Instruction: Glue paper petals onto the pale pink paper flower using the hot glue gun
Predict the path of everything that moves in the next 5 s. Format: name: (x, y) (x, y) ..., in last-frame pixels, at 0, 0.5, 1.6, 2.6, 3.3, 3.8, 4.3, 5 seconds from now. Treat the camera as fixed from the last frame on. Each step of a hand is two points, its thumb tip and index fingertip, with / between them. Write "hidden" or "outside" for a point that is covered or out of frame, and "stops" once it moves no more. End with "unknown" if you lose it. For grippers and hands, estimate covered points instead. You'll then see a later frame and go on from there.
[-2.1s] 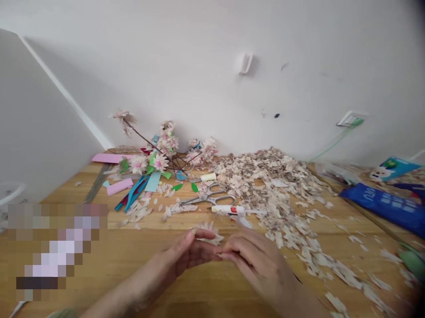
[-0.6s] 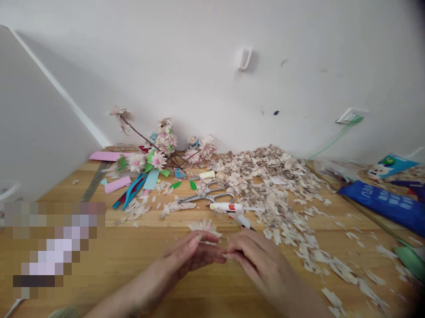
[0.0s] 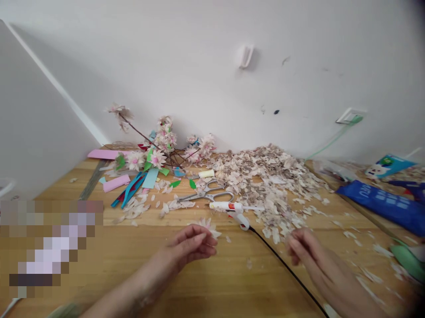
pale pink paper flower: (207, 230) (207, 230) (193, 224) (199, 232) (186, 229) stops
pale paper petal: hidden hidden hidden hidden hidden (180, 216) (189, 230) (190, 229)
left hand: (203, 234)/(210, 236) (204, 239)/(207, 236) (144, 192)/(141, 188) (160, 217)/(168, 204) (161, 196)/(166, 186) (181, 217)/(181, 203) (186, 225)/(188, 212) (187, 225)/(188, 207)
right hand: (288, 243)/(289, 249) (323, 259)/(314, 231) (201, 219)/(212, 224) (203, 230)/(204, 232) (197, 226)/(199, 225) (196, 228)/(195, 223) (190, 233)/(196, 239) (189, 230)/(197, 240)

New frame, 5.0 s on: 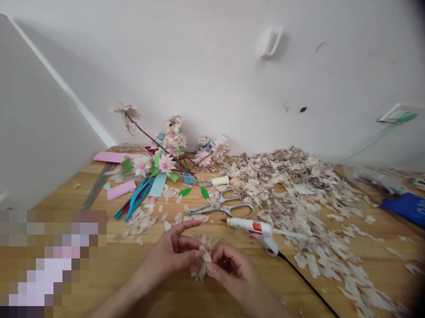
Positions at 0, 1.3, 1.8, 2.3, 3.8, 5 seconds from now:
white hot glue gun: (254, 228) (254, 228) (254, 228) (259, 245) (256, 257) (254, 255)
pale paper petal: (206, 256) (194, 224) (190, 224) (198, 235) (203, 240) (203, 240)
left hand: (203, 253)/(201, 223) (196, 227)/(188, 207) (191, 226)/(180, 207) (198, 234)/(187, 210) (203, 239)/(193, 215) (202, 239)/(192, 214)
right hand: (207, 263)/(215, 271) (277, 271)/(289, 279) (248, 242)/(247, 235) (247, 252)/(244, 249) (239, 259)/(255, 269) (238, 257)/(254, 267)

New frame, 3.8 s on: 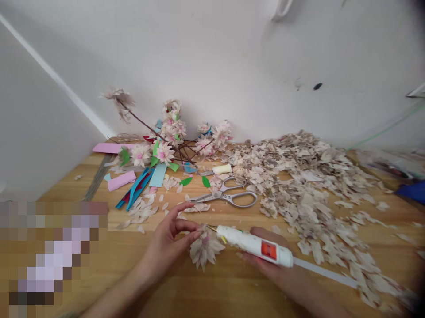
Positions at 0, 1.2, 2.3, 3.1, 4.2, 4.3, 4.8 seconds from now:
pale pink paper flower: (205, 246) (205, 246) (205, 246) (211, 256) (215, 258) stops
white hot glue gun: (258, 246) (256, 245) (257, 218) stops
pale paper petal: (203, 229) (203, 229) (192, 229) (185, 215) hidden hidden hidden
left hand: (202, 229)/(193, 205) (201, 229)/(192, 203) (187, 226)/(182, 202) (179, 224)/(176, 208) (196, 252)/(215, 243) (196, 251)/(216, 242) (199, 254)/(218, 248)
right hand: (240, 247)/(256, 257) (239, 246)/(255, 255) (220, 249)/(218, 237) (210, 239)/(215, 243) (216, 246)/(216, 251) stops

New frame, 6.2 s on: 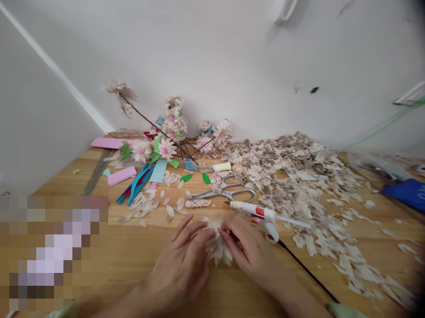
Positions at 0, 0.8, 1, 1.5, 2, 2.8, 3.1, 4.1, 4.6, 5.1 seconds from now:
pale pink paper flower: (218, 242) (218, 241) (218, 240) (218, 241) (219, 240) (220, 236) (227, 235) (216, 236) (211, 241) (208, 241)
left hand: (200, 253)/(216, 235) (200, 255)/(215, 233) (199, 252)/(213, 231) (198, 255)/(215, 231) (197, 256)/(214, 228) (177, 217)/(172, 201) (181, 206)/(174, 201) (186, 211)/(202, 213) (181, 214)/(191, 204) (170, 210)/(179, 199)
right hand: (223, 231)/(222, 239) (224, 232)/(221, 240) (225, 231)/(222, 240) (224, 231)/(220, 239) (225, 230)/(222, 237) (226, 223)/(224, 228) (225, 230)/(221, 219) (215, 231)/(209, 224) (212, 238)/(213, 231) (218, 237)/(213, 239)

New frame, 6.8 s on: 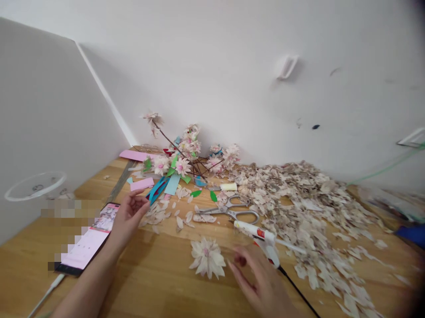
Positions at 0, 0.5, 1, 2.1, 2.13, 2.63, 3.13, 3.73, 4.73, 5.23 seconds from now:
white hot glue gun: (258, 233) (258, 233) hidden (257, 233) (257, 233) (265, 225) (238, 220) (237, 232) (232, 229) (236, 235)
pale paper petal: (188, 217) (188, 217) (192, 214) (186, 227) (185, 227) (191, 222) (191, 225) (197, 227) stops
left hand: (151, 203)/(145, 191) (178, 232)/(188, 212) (185, 221)/(191, 211) (176, 232)/(192, 216) (175, 232)/(192, 217) (190, 225)/(188, 212) (190, 225)/(189, 215) (196, 227)/(188, 217) stops

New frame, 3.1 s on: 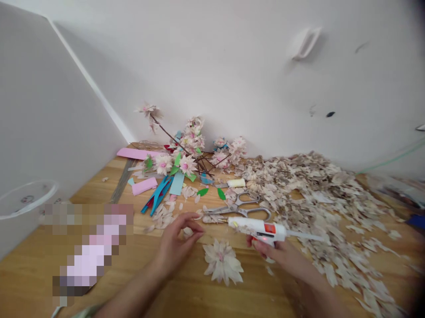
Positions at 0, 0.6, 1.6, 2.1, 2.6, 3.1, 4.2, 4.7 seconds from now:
white hot glue gun: (261, 230) (260, 241) (255, 239) (257, 242) (256, 244) (257, 239) hidden (265, 239)
pale paper petal: (203, 231) (210, 231) (210, 233) (210, 232) (211, 233) (211, 233) (210, 240) (211, 243)
left hand: (202, 231)/(200, 219) (209, 233)/(198, 220) (209, 234)/(198, 222) (209, 233)/(198, 222) (210, 234)/(199, 222) (211, 235)/(199, 223) (209, 239)/(198, 220) (205, 246)/(204, 230)
right hand: (249, 238)/(246, 242) (248, 253)/(252, 256) (246, 251)/(252, 258) (248, 256)/(248, 252) (248, 256)/(247, 243) (246, 251)/(249, 257) unknown

